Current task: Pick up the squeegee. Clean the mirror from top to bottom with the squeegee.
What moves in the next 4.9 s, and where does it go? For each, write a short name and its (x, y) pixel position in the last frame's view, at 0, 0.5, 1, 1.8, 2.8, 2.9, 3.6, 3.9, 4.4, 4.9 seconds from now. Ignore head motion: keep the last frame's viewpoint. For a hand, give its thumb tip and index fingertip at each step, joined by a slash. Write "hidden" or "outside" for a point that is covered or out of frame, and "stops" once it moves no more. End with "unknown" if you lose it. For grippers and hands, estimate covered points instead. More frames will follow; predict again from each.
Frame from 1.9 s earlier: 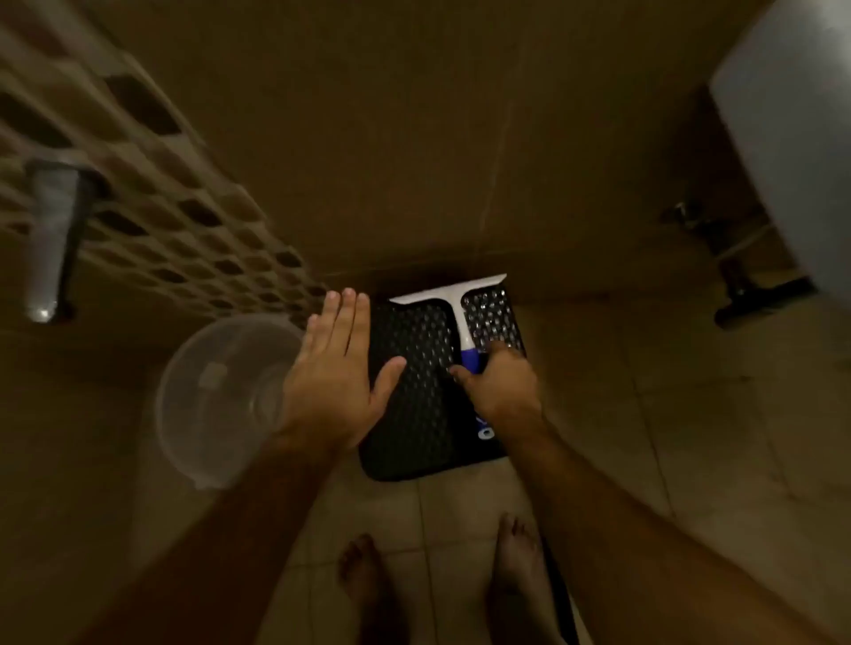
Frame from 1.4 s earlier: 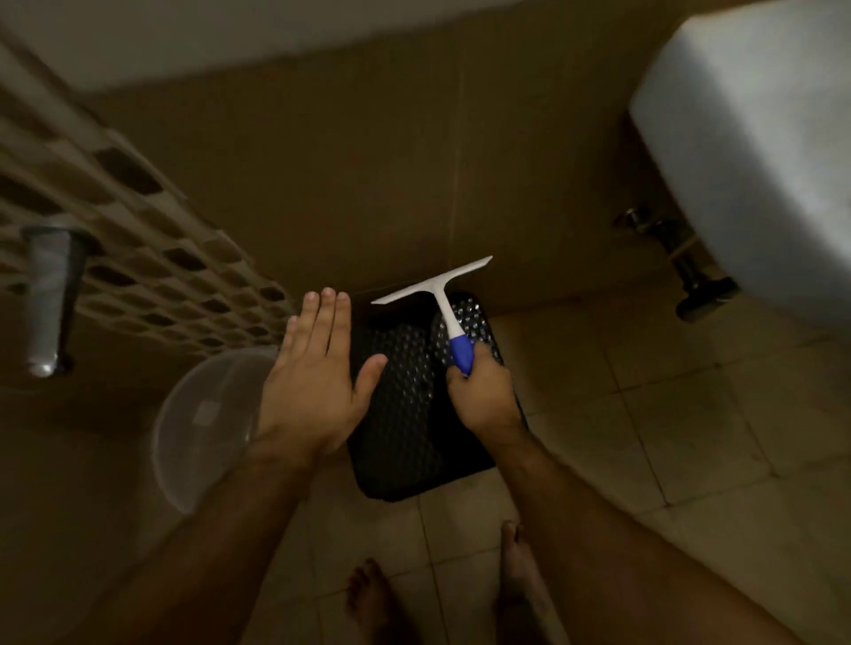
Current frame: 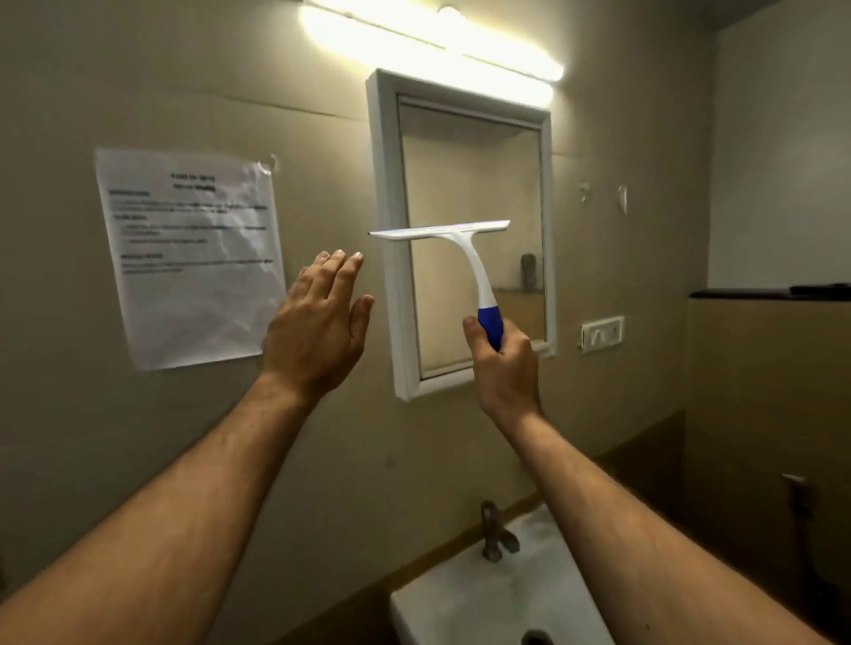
white squeegee with blue handle: (484, 289) (502, 199) (480, 165) (481, 188) (482, 218) (484, 216) (487, 182) (482, 201) (484, 211) (488, 219)
left hand: (365, 295)/(352, 257) (385, 215)/(375, 181) (389, 187)/(372, 161) (388, 192)/(376, 167) (388, 193)/(377, 171) (387, 194)/(377, 174) (386, 195)/(375, 173) (384, 195)/(373, 175) (384, 200)/(373, 180) (385, 203)/(375, 183)
right hand: (470, 317)/(473, 344) (511, 208)/(488, 238) (484, 168)/(469, 198) (486, 193)/(473, 220) (486, 225)/(474, 250) (489, 223)/(476, 247) (491, 190)/(477, 210) (484, 209)/(472, 230) (485, 217)/(472, 240) (491, 225)/(479, 250)

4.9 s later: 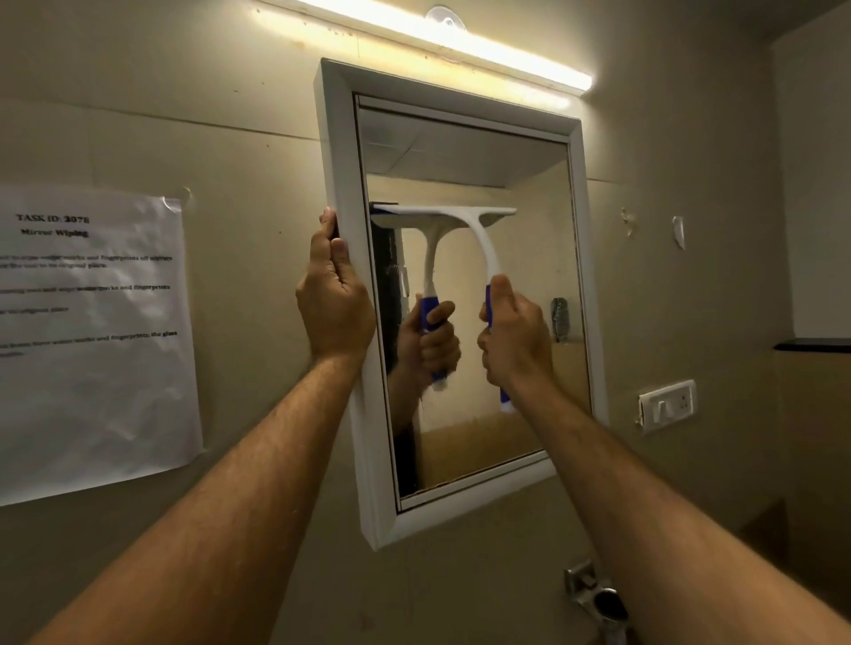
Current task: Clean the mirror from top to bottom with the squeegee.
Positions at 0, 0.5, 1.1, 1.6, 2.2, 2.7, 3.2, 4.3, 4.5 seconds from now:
white squeegee with blue handle: (492, 263) (494, 299) (501, 313) (501, 350) (504, 379) (509, 425) (506, 456) (503, 441) (512, 496)
left hand: (335, 245)/(323, 218) (338, 248)/(325, 220) (337, 251)/(324, 223) (336, 254)/(323, 226) (337, 255)/(326, 228) (337, 266)/(328, 240) (340, 268)/(332, 244) (339, 280)/(329, 253) (341, 280)/(331, 253)
right hand: (498, 273)/(480, 311) (499, 309)/(478, 346) (508, 328)/(484, 362) (507, 367)/(485, 398) (508, 397)/(490, 430) (515, 449)/(501, 482) (510, 481)/(495, 514) (510, 463)/(491, 492) (518, 520)/(505, 554)

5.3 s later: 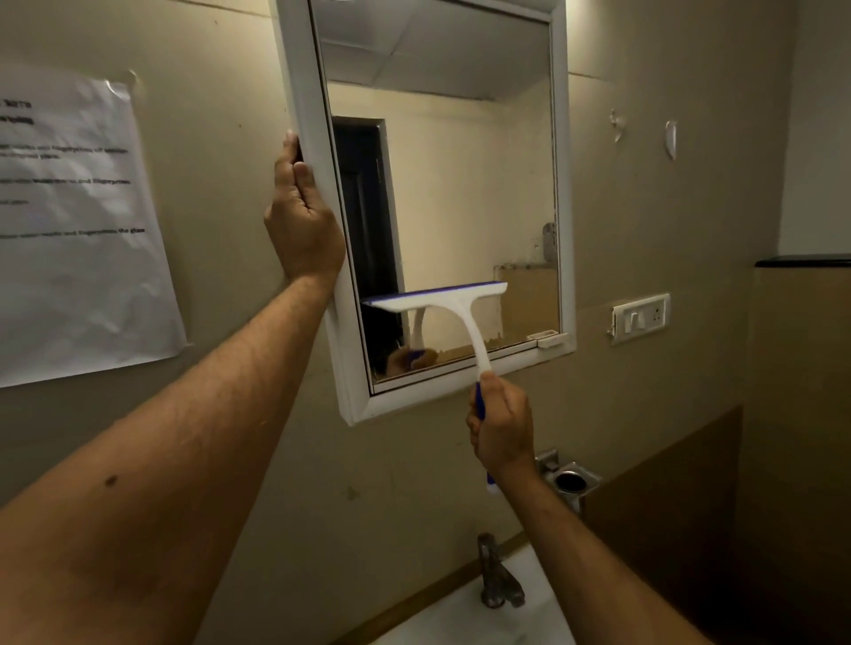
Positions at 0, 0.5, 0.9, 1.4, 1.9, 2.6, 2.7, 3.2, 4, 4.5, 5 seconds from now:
white squeegee with blue handle: (481, 355) (481, 391) (479, 406) (474, 396) (482, 382) (476, 413) (477, 405) (467, 330) (468, 129) (491, 147) (498, 163)
left hand: (301, 168)/(291, 142) (298, 168)/(289, 140) (298, 171)/(288, 146) (296, 169)/(288, 144) (297, 170)/(288, 146) (299, 171)/(290, 144) (301, 172)/(293, 147) (301, 170)/(290, 143) (289, 92)/(274, 57) stops
right hand: (487, 376)/(472, 402) (487, 410)/(476, 440) (484, 426)/(474, 458) (479, 415)/(468, 448) (486, 401)/(474, 431) (481, 436)/(473, 469) (481, 428)/(473, 459) (472, 348)/(456, 381) (479, 136)/(449, 182) (490, 168)/(483, 180) (511, 173)/(492, 202)

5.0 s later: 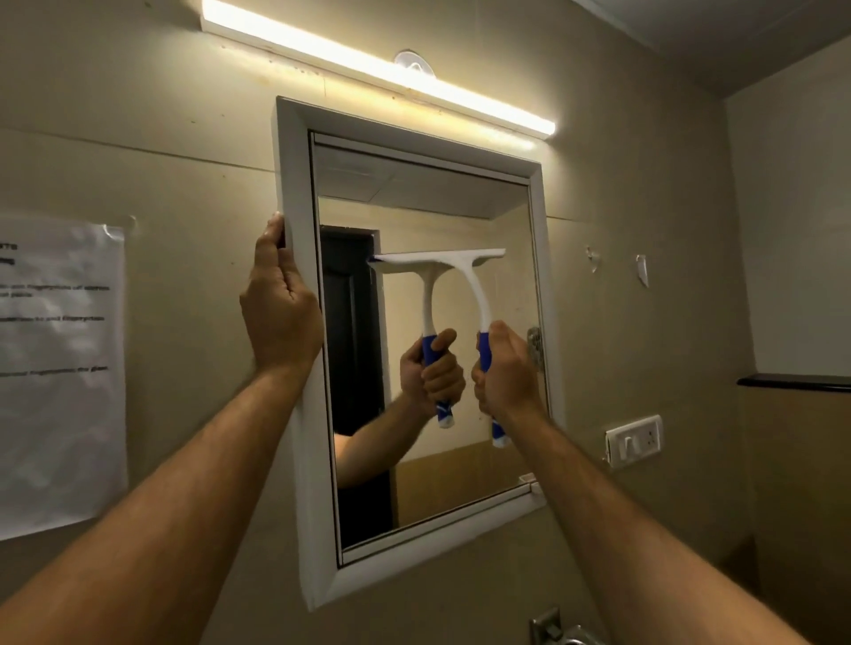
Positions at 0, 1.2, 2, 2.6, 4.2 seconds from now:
white squeegee with blue handle: (484, 311) (511, 288) (526, 275) (526, 284) (533, 363)
right hand: (497, 321)/(479, 347) (530, 299)/(501, 318) (543, 282)/(515, 311) (544, 289)/(516, 320) (550, 376)/(519, 402)

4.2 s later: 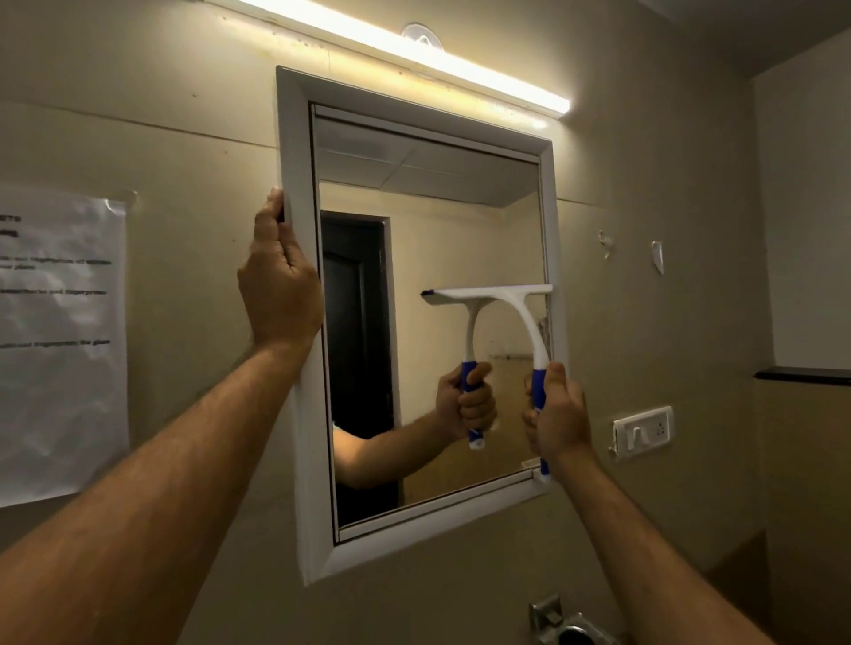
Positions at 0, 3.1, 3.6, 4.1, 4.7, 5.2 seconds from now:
white squeegee with blue handle: (539, 346) (539, 383) (522, 406) (504, 420) (484, 416) (462, 232)
right hand: (556, 359)/(524, 386) (555, 393)/(526, 432) (536, 420)/(509, 452) (519, 437)/(491, 467) (498, 432)/(468, 469) (473, 244)/(445, 272)

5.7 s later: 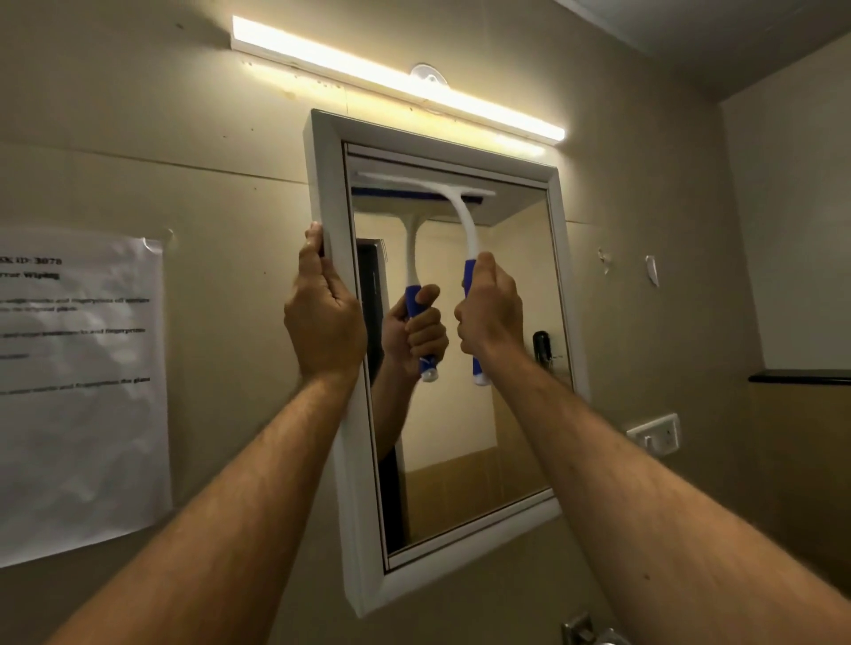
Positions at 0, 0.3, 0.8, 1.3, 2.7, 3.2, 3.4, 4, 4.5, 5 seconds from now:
white squeegee with blue handle: (472, 242) (454, 229) (455, 230) (454, 234) (467, 316) (468, 321) (474, 360) (479, 361) (481, 398) (484, 445)
right hand: (484, 249)/(460, 277) (467, 240)/(442, 263) (466, 247)/(445, 261) (466, 247)/(447, 265) (481, 329)/(456, 354) (484, 335)/(450, 357) (491, 379)/(459, 412) (496, 378)/(464, 413) (498, 419)/(468, 453) (503, 474)/(472, 508)

